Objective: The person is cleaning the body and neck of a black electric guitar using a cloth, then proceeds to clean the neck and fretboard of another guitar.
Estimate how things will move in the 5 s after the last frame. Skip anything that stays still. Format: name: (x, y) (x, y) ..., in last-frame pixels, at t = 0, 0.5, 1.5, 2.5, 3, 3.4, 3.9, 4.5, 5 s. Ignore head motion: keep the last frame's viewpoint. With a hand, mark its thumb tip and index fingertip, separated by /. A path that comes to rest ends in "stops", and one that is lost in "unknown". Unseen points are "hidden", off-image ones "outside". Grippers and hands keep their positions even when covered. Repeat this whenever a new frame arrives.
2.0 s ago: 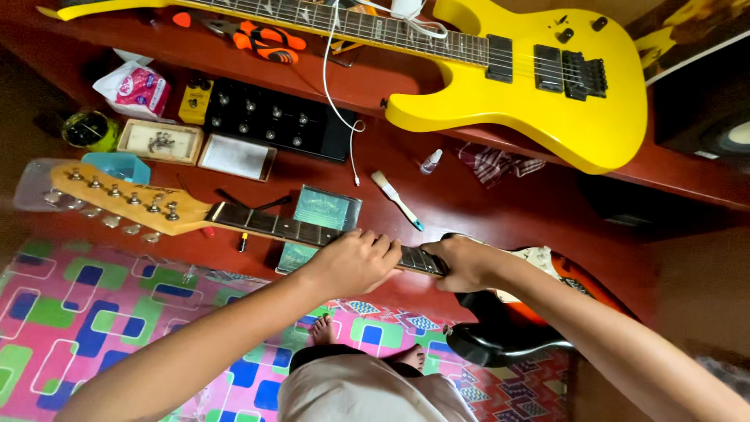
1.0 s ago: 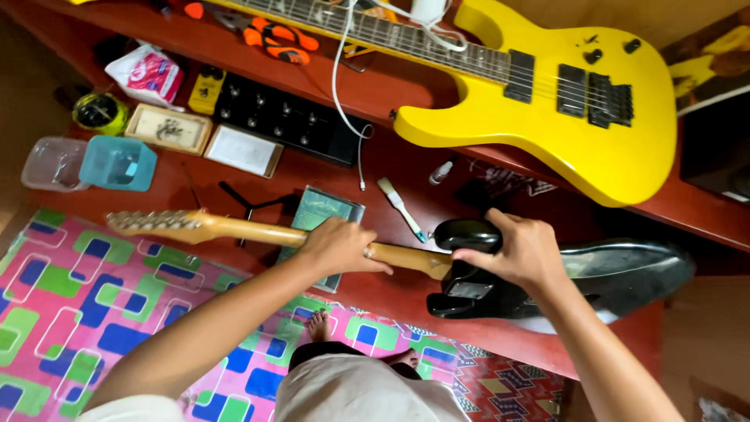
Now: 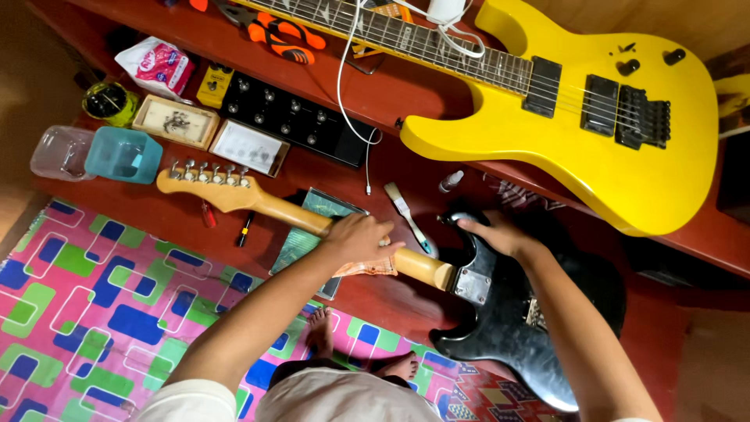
black electric guitar: (486, 291) (486, 298) (498, 306) stops
orange cleaning cloth: (369, 266) (371, 270) (379, 249) (528, 333) (459, 261) (469, 262) (455, 263) hidden hidden
small clear spray bottle: (451, 181) (451, 181) (450, 179) (586, 337) (532, 296) (494, 268) (491, 258) (484, 250) (516, 275)
left hand: (399, 248)/(385, 235) (395, 243)/(381, 246) (401, 202)/(386, 206) (597, 333)/(594, 326) (476, 232)/(475, 227) (497, 253)/(496, 246) (498, 251)/(500, 248) (458, 217)/(456, 216) (475, 234)/(473, 232)
right hand: (455, 217)/(466, 218) (452, 233)/(475, 218) (439, 192)/(481, 177) (563, 328)/(595, 313) (508, 301)/(520, 266) (483, 276)/(506, 244) (479, 267)/(501, 238) (476, 262)/(482, 243) (505, 290)/(517, 265)

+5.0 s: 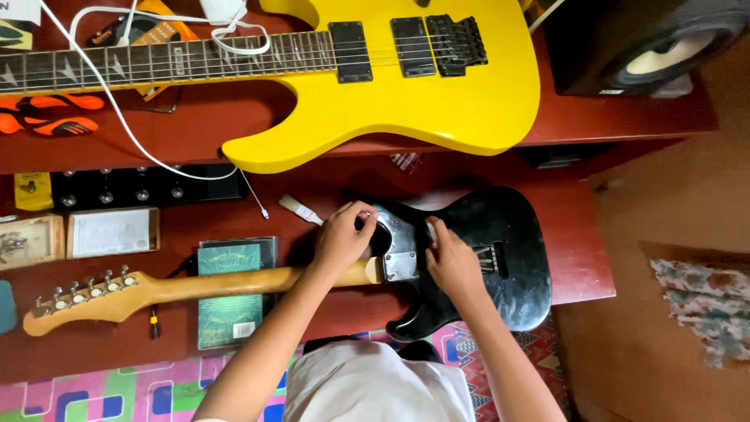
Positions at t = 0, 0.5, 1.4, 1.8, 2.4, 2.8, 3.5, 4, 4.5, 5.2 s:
orange cleaning cloth: hidden (378, 240) (419, 274) (419, 278) (380, 282) (408, 272) (252, 355) (270, 380) (235, 387) (269, 397)
small clear spray bottle: (431, 233) (541, 245) hidden hidden hidden hidden (396, 278) (350, 298) (341, 293) (288, 296)
left hand: (373, 217)/(372, 216) (441, 225)/(436, 225) (447, 283)/(460, 269) (435, 316)/(443, 283) (386, 317)/(389, 289) (427, 283)/(437, 260) (214, 377)/(226, 356) (242, 365)/(266, 356) (220, 367)/(245, 361) (277, 324)/(305, 326)
right hand: (429, 251)/(429, 223) (538, 258)/(538, 241) (490, 317)/(478, 303) (459, 322)/(446, 308) (443, 289)/(428, 272) (465, 264)/(454, 248) (400, 303)/(395, 263) (341, 311)/(354, 282) (335, 297)/(343, 280) (279, 305)/(286, 279)

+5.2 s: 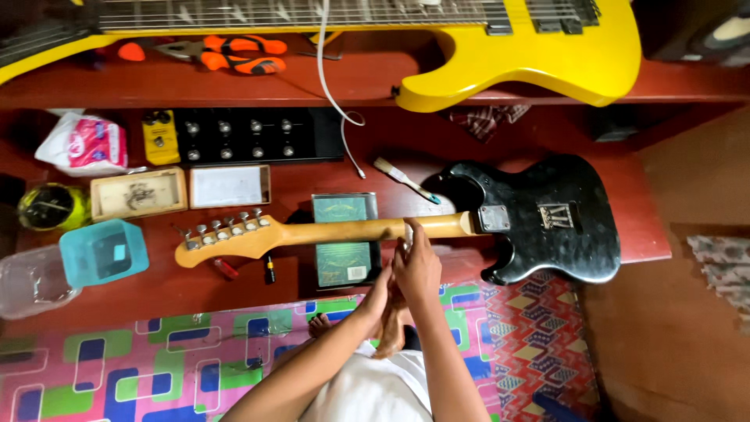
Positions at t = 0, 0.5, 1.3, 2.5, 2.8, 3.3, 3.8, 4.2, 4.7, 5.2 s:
orange cleaning cloth: (391, 328) (340, 330) (266, 240) (271, 238) (285, 232) (317, 189) (277, 199) (398, 216) (442, 223) (384, 193)
small clear spray bottle: (408, 236) (348, 234) (308, 244) hidden hidden (177, 256) hidden hidden hidden hidden
left hand: (395, 263)/(416, 267) (344, 250)/(346, 266) (329, 250)/(321, 215) (303, 254)/(297, 227) (268, 254)/(263, 223) (203, 265)/(196, 246) (252, 240)/(253, 216) (324, 204)/(333, 178) (251, 228)/(240, 207) (245, 218)/(242, 184)
right hand: (400, 244)/(406, 221) (347, 247)/(351, 213) (314, 272)/(335, 223) (320, 228)/(316, 210) (307, 231)/(298, 227) (331, 185)/(331, 181) (294, 190)/(296, 189) (417, 209)/(421, 201) (458, 218)/(463, 211) (393, 212)/(398, 174)

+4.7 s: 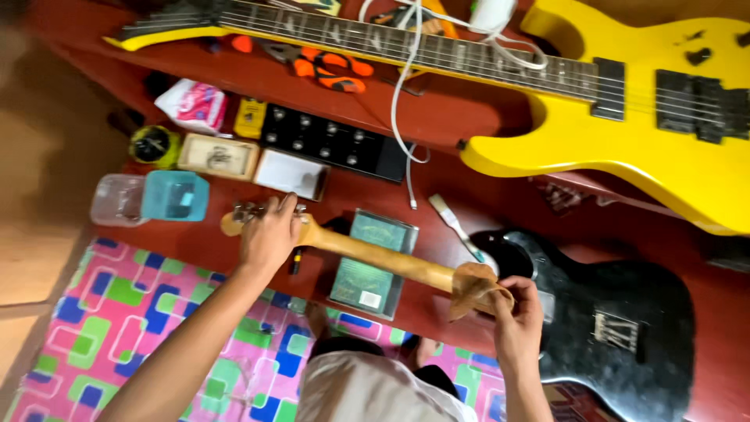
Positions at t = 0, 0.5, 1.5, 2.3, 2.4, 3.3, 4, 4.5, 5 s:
orange cleaning cloth: (475, 290) (425, 238) (653, 295) (591, 279) (632, 295) (721, 326) (679, 400) (607, 363) (596, 380)
white paintbrush with teal tip: (455, 226) (455, 226) (455, 226) (453, 208) (455, 210) (459, 215) stops
left hand: (294, 220)/(292, 199) (289, 212)/(298, 180) (505, 186)/(492, 179) (475, 236)/(464, 212) (471, 232)/(462, 213) (469, 235)/(463, 218) (470, 236)/(467, 218) (465, 235)/(462, 217) (469, 239)/(467, 220)
right hand: (494, 291)/(503, 287) (426, 260)/(446, 225) (664, 323)/(684, 280) (583, 302)/(584, 280) (618, 311)/(623, 289) (699, 341)/(699, 304) outside/(658, 396) (571, 385)/(583, 359) (553, 396)/(573, 372)

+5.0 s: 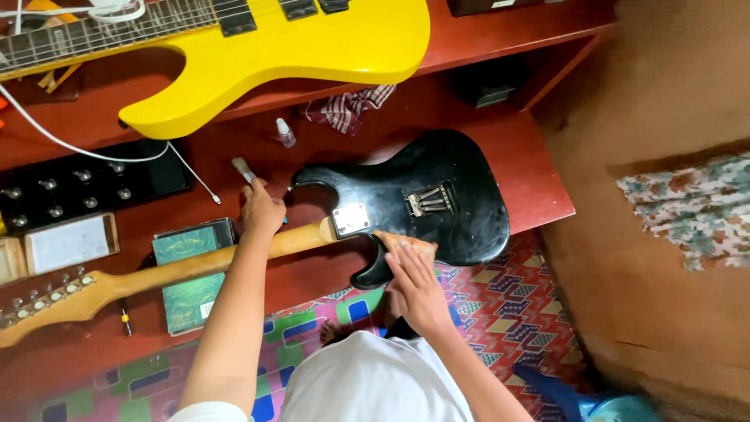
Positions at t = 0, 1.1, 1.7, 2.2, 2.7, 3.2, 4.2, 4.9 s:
orange cleaning cloth: (409, 249) (491, 214) (490, 191) (369, 158) (329, 176) (309, 192) (273, 186) (259, 180)
left hand: (274, 202)/(264, 186) (276, 202)/(267, 182) (275, 202)/(266, 178) (272, 204)/(262, 182) (286, 176)/(280, 151) (304, 191)/(303, 177) (285, 198)/(280, 197) (262, 185)/(252, 183)
right hand: (391, 283)/(386, 255) (484, 227)/(499, 206) (490, 209)/(483, 184) (374, 155)/(374, 156) (343, 198)/(323, 182) (312, 211)/(304, 204) (299, 195)/(278, 188) (275, 194)/(274, 184)

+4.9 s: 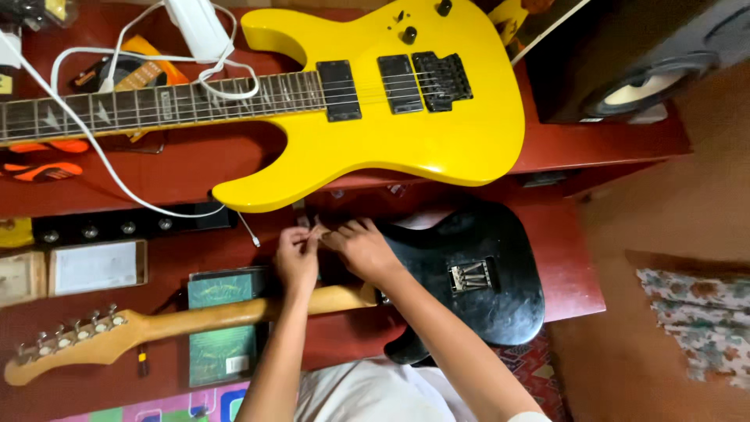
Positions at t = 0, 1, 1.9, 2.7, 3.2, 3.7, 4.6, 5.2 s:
orange cleaning cloth: (316, 232) (474, 212) (529, 255) (405, 342) (405, 354) (505, 311) (478, 246) (444, 251)
left hand: (316, 235)/(306, 231) (493, 214)/(484, 222) (554, 293)/(549, 279) (402, 385)/(416, 369) (397, 364)/(394, 335) (532, 353)/(536, 320) (518, 271)/(491, 239) (491, 276)/(471, 245)
right hand: (333, 252)/(334, 242) (483, 213)/(479, 208) (542, 294)/(537, 288) (427, 361)/(419, 336) (407, 371)/(397, 361) (536, 324)/(529, 314) (495, 252)/(481, 230) (450, 267)/(454, 239)

